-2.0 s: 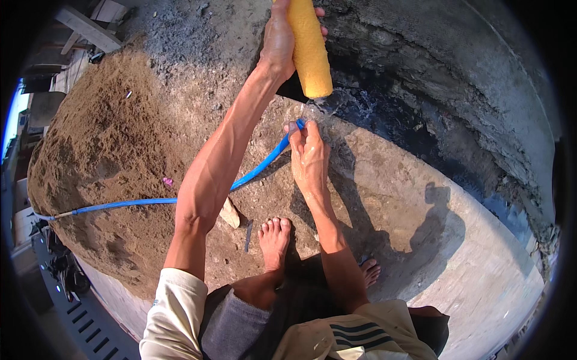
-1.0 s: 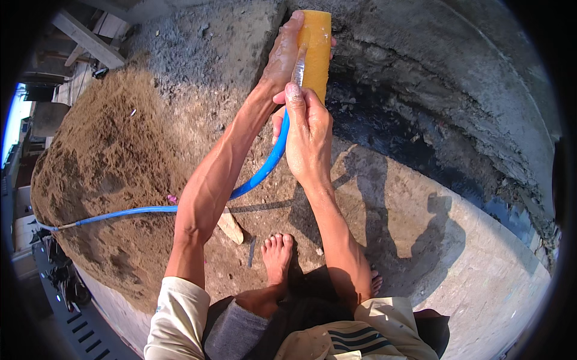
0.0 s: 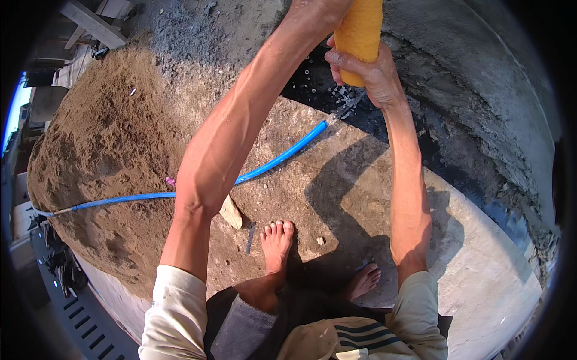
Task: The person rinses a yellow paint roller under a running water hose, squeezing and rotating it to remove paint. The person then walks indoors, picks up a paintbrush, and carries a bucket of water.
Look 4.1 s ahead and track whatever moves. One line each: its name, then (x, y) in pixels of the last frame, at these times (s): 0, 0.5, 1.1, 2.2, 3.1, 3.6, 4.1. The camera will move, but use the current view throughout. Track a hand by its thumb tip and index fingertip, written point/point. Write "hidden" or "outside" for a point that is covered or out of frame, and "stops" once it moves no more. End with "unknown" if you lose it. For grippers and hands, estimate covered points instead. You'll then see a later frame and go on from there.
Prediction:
yellow paint roller: (359, 34) (376, 45) (349, 43) (332, 30) (319, 35) (329, 41) (323, 40)
blue water hose: (257, 172) (257, 172) (267, 168) (261, 149) (263, 175) (265, 165) (271, 163)
right hand: (327, 58)/(331, 48) (347, 49)/(350, 46) (311, 132)/(331, 142) (308, 48)/(288, 59) (309, 97)/(295, 106) (312, 91)/(299, 99) (318, 85)/(301, 96)

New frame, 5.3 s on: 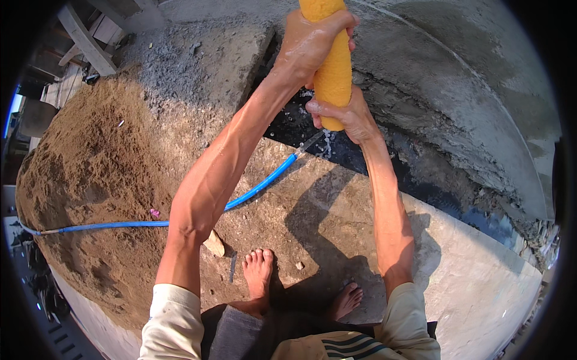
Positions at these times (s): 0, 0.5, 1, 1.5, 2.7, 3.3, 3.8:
yellow paint roller: (333, 65) (301, 45) (337, 26) outside (151, 83) (140, 82) (145, 78)
small paintbrush: hidden hidden hidden hidden (349, 154) (350, 154) (338, 143)
left hand: (346, 19)/(340, 23) (327, 49)/(321, 42) (350, 18)/(340, 4) unknown
right hand: (309, 104)/(313, 97) (312, 117)/(317, 73) unknown

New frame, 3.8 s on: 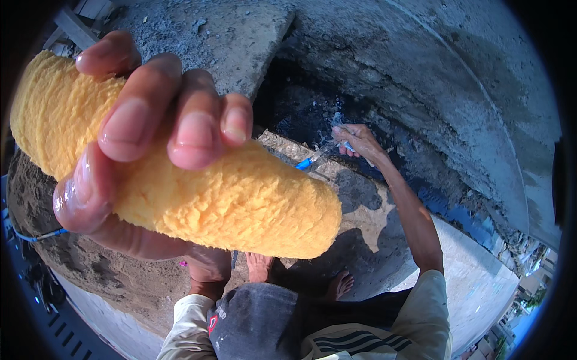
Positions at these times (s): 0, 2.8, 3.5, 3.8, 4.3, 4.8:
small paintbrush: (345, 142) (511, 325) hidden hidden hidden hidden

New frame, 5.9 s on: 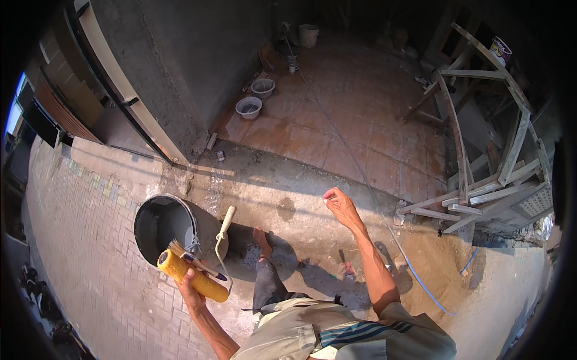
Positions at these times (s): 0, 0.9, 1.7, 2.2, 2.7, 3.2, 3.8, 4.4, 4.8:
yellow paint roller: (193, 276) (212, 61) (250, 21) (283, 10) (302, 13) (316, 22) (303, 36) (314, 23) (309, 17)
small paintbrush: (193, 260) (219, 61) (255, 21) (280, 13) (301, 16) (312, 27) (299, 41) (311, 26) (304, 19)
left hand: (190, 272)/(187, 260) (217, 55)/(216, 61) (252, 18)/(248, 24) (279, 8)/(273, 14) (297, 10)/(296, 20) (311, 20)/(311, 27) (296, 36)/(297, 43) (309, 21)/(310, 27) (307, 16)/(306, 20)
right hand: (327, 206)/(327, 202) (298, 69)/(299, 67) (307, 30)/(307, 31) (272, 9)/(270, 8) (273, 10)/(270, 8) (280, 6)/(276, 6) (273, 4)/(270, 4) (269, 9)/(271, 8) (273, 28)/(272, 28)

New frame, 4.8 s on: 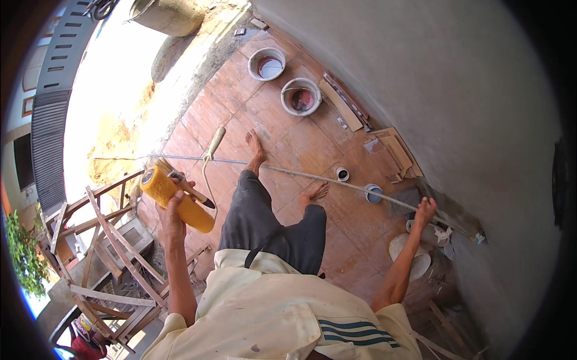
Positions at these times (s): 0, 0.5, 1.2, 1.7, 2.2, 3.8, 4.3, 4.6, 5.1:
yellow paint roller: (178, 199) (87, 149) (63, 93) (78, 24) hidden hidden hidden hidden hidden
small paintbrush: (185, 184) (90, 134) (49, 85) (86, 12) outside hidden hidden hidden hidden
left hand: (180, 196)/(174, 183) (82, 149)/(88, 138) (42, 100)/(44, 93) (65, 33)/(72, 29) outside outside unknown
right hand: (419, 193)/(426, 196) (154, 154)/(132, 138) (96, 84)/(100, 79) (103, 18)/(108, 17) unknown

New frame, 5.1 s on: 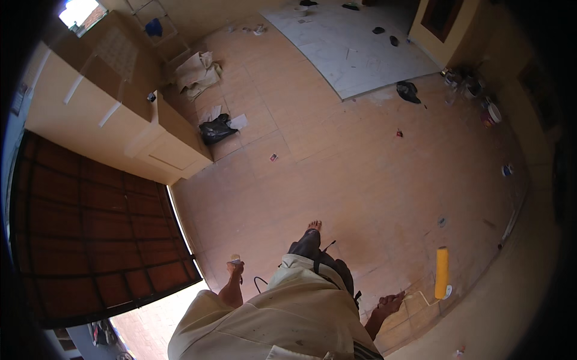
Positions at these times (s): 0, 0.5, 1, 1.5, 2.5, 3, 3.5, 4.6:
yellow paint roller: (442, 273) (464, 218) (488, 156) (497, 145) (467, 61) (470, 64) (484, 75) (505, 144)
small paintbrush: (235, 261) (346, 109) (365, 94) (451, 75) (447, 48) (444, 49) (461, 59) (499, 119)
left hand: (241, 263)/(232, 263) (355, 109)/(346, 107) (373, 94)/(364, 94) (455, 80)/(450, 79) (448, 46)/(447, 48) (443, 45)/(442, 49) (461, 55)/(459, 58) (502, 121)/(499, 124)
right hand: (405, 292)/(396, 297) (437, 232)/(429, 239) (472, 170)/(468, 175) (485, 150)/(482, 153) (476, 76)/(477, 80) (479, 79)/(480, 83) (490, 90)/(489, 93) (496, 139)/(494, 139)

